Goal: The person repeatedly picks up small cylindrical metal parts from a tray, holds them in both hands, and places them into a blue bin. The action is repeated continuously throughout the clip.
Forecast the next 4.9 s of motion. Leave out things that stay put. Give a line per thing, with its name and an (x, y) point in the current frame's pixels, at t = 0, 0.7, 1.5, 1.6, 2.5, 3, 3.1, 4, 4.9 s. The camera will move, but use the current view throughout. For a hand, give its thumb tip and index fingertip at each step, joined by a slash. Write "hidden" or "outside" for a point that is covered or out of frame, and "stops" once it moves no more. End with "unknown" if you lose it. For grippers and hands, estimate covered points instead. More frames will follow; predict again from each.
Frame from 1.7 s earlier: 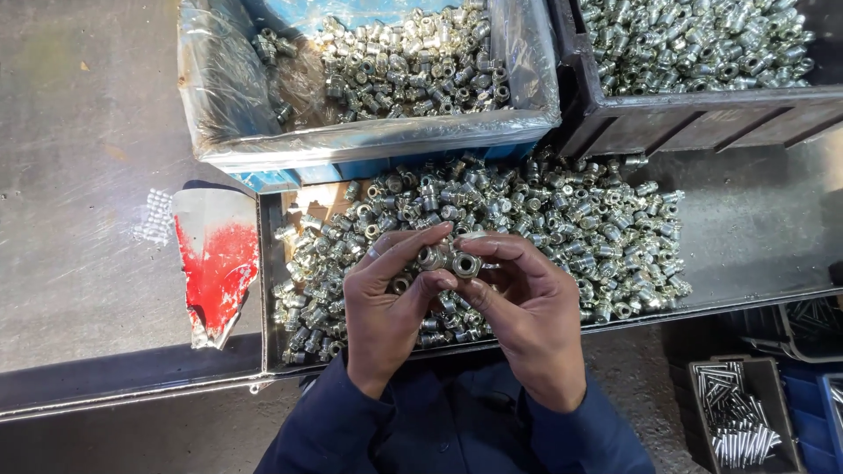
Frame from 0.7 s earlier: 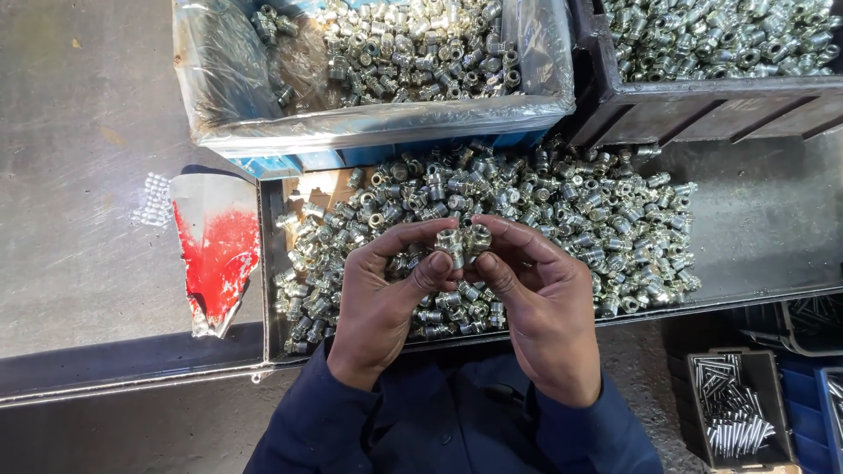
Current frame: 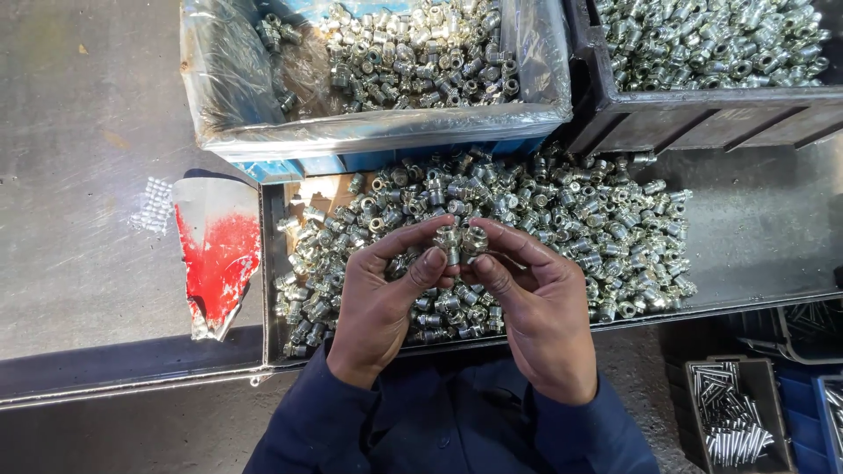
threaded metal fitting: hidden hidden hidden hidden (444, 227) (444, 239) (447, 241) (454, 236) (449, 243)
left hand: (444, 258)/(450, 219) (438, 246)/(446, 216) (440, 244)/(447, 219) (439, 231)/(450, 216) (433, 228)/(439, 211) (441, 247)/(434, 238) (449, 250)/(437, 240) (453, 257)/(447, 222) (440, 250)/(450, 219)
right hand: (477, 264)/(475, 223) (477, 261)/(476, 217) (482, 257)/(475, 220) (484, 243)/(472, 213) (467, 250)/(456, 253) (486, 244)/(491, 212) (474, 257)/(492, 221) (477, 262)/(483, 215) (480, 256)/(481, 216)

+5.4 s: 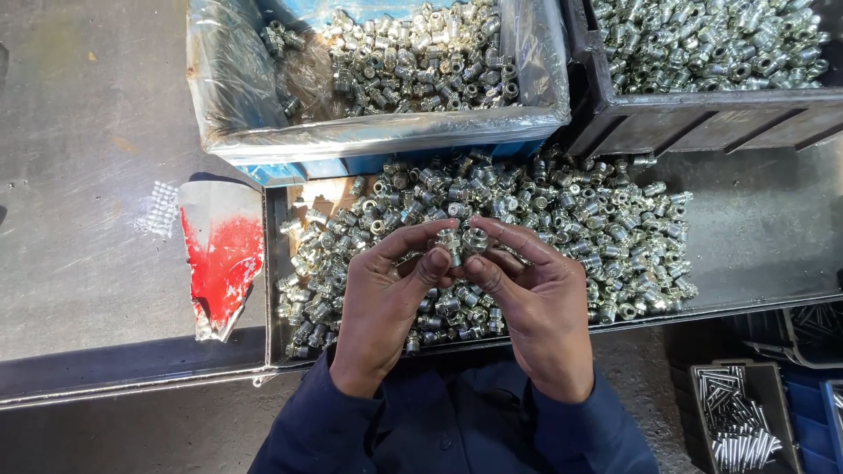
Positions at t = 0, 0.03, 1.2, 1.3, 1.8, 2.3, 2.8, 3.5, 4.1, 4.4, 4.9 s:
threaded metal fitting: hidden hidden hidden hidden (485, 265) (472, 263) (473, 263) (472, 267) (463, 252) (458, 244) (461, 245)
left hand: (448, 256)/(454, 223) (447, 255)/(453, 223) (366, 136)/(374, 128) (356, 136)/(362, 134) (322, 130)/(308, 125) (341, 125)/(350, 131) (341, 100)/(348, 112) (324, 117)/(316, 122) (371, 72)/(345, 69) (470, 257)/(448, 245) (449, 253)/(416, 258)
right hand: (470, 266)/(476, 221) (471, 266)/(476, 221) (412, 342)/(416, 318) (449, 303)/(448, 290) (474, 286)/(481, 249) (481, 279)/(472, 239) (486, 281)/(473, 238) (484, 283)/(468, 242) (495, 261)/(491, 213) (466, 262)/(463, 230) (470, 264)/(468, 229)

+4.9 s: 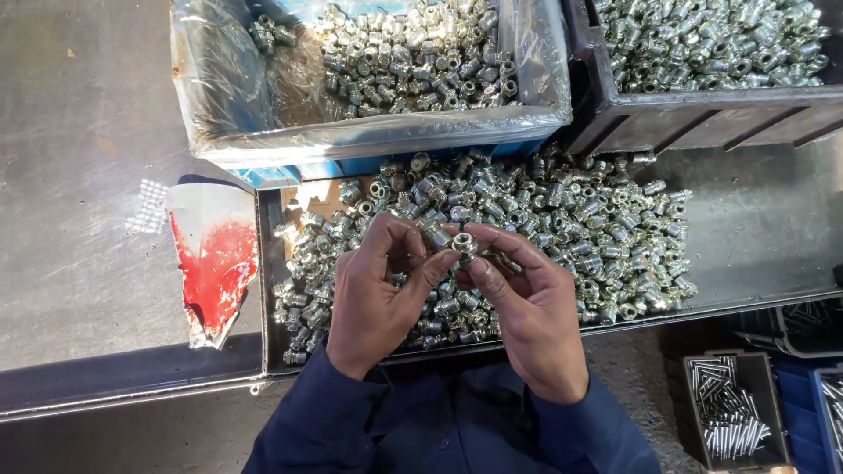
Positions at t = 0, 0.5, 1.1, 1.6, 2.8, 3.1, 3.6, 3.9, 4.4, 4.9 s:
threaded metal fitting: (435, 236) (446, 255) (449, 256) (450, 258) (451, 258) (453, 260) (452, 261) hidden hidden hidden
left hand: (452, 258)/(418, 263) (455, 287)/(458, 220) (446, 270)/(449, 223) (449, 273)/(455, 228) (448, 277)/(451, 234) (449, 277)/(451, 235) (443, 267)/(449, 230) (446, 226)/(447, 188) (422, 98)/(400, 66) (398, 114)/(410, 109)
right hand: (473, 267)/(470, 231) (464, 285)/(477, 248) (471, 277)/(474, 235) (474, 277)/(478, 232) (470, 283)/(476, 233) (480, 281)/(484, 234) (485, 273)/(481, 233) (499, 241)/(495, 202) (502, 272)/(483, 245) (512, 271)/(494, 251)

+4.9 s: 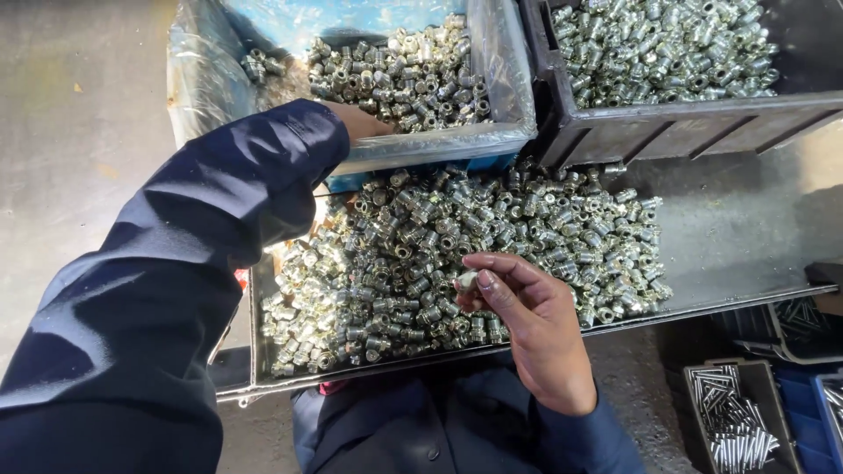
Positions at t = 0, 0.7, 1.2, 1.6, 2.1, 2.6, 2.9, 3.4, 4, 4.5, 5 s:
threaded metal fitting: hidden hidden (404, 258) (415, 260) (430, 262) (422, 264) (422, 265) (421, 266) (425, 269) (422, 246) hidden
threaded metal fitting: hidden hidden (459, 270) (452, 261) (454, 256) (448, 264) (447, 265) (447, 265) (446, 265) (445, 243) hidden
left hand: (384, 137)/(396, 132) (382, 116)/(375, 118) (414, 252)/(439, 251) (411, 250)/(432, 227) (443, 282)/(439, 244) (428, 287)/(428, 242) (418, 278)/(424, 240) (424, 285)/(427, 243) (418, 278)/(423, 249) (409, 251)/(414, 237) (413, 267)/(418, 218)
right hand: (484, 279)/(468, 261) (488, 281)/(469, 263) (441, 276)/(435, 255) (442, 269)/(447, 248) (448, 281)/(461, 233) (448, 288)/(452, 247) (448, 286)/(453, 245) (444, 288)/(451, 247) (451, 282)/(450, 244) (454, 256)/(446, 227) (424, 273)/(425, 246)

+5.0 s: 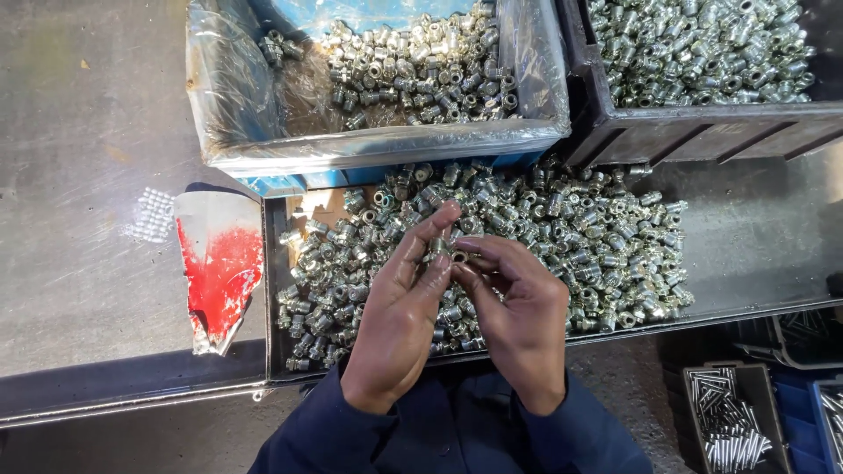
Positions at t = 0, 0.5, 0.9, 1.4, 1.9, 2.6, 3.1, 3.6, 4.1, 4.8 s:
threaded metal fitting: (440, 248) (453, 268) (448, 264) (449, 261) (452, 258) (446, 260) (447, 254) hidden hidden hidden
threaded metal fitting: (460, 257) (475, 261) (478, 262) (471, 260) (474, 259) (471, 260) (468, 252) hidden hidden hidden
left hand: (449, 262)/(454, 212) (476, 292)/(459, 222) (455, 281)/(459, 227) (444, 273)/(451, 227) (454, 274)/(457, 227) (444, 271)/(451, 233) (439, 257)/(450, 233) (436, 241)/(434, 209) (384, 115)/(376, 83) (388, 139)/(388, 140)
right hand: (455, 269)/(458, 241) (470, 274)/(482, 247) (476, 284)/(483, 246) (479, 282)/(478, 241) (474, 284)/(477, 241) (475, 284)/(476, 241) (484, 264)/(472, 235) (436, 241)/(432, 221) (532, 209)/(522, 191) (552, 258)/(560, 231)

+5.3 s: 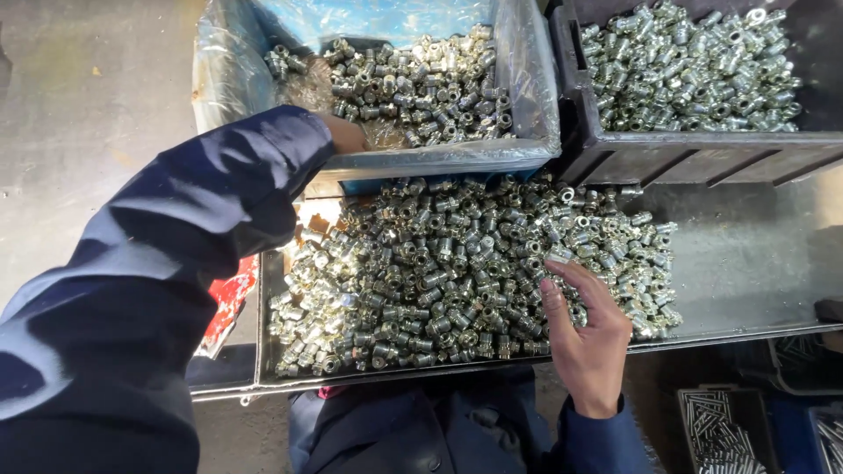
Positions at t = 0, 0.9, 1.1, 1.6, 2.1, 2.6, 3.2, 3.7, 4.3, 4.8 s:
threaded metal fitting: hidden hidden hidden hidden (402, 293) (384, 297) (390, 292) (389, 289) (387, 291) (419, 255)
left hand: (375, 156)/(377, 161) (389, 150)/(399, 156) (398, 146)/(409, 143) (460, 274)/(456, 271) (449, 298)/(447, 263) (432, 293)/(431, 257) (433, 288)/(434, 254) (431, 282)/(434, 250) (427, 280)/(433, 251) (430, 261)/(437, 221)
right hand: (543, 287)/(548, 264) (524, 304)/(526, 280) (522, 306)/(522, 281) (453, 289)/(448, 246) (457, 300)/(464, 260) (455, 296)/(460, 253) (447, 295)/(453, 254) (459, 286)/(460, 249) (463, 287)/(461, 252) (436, 297)/(447, 255)

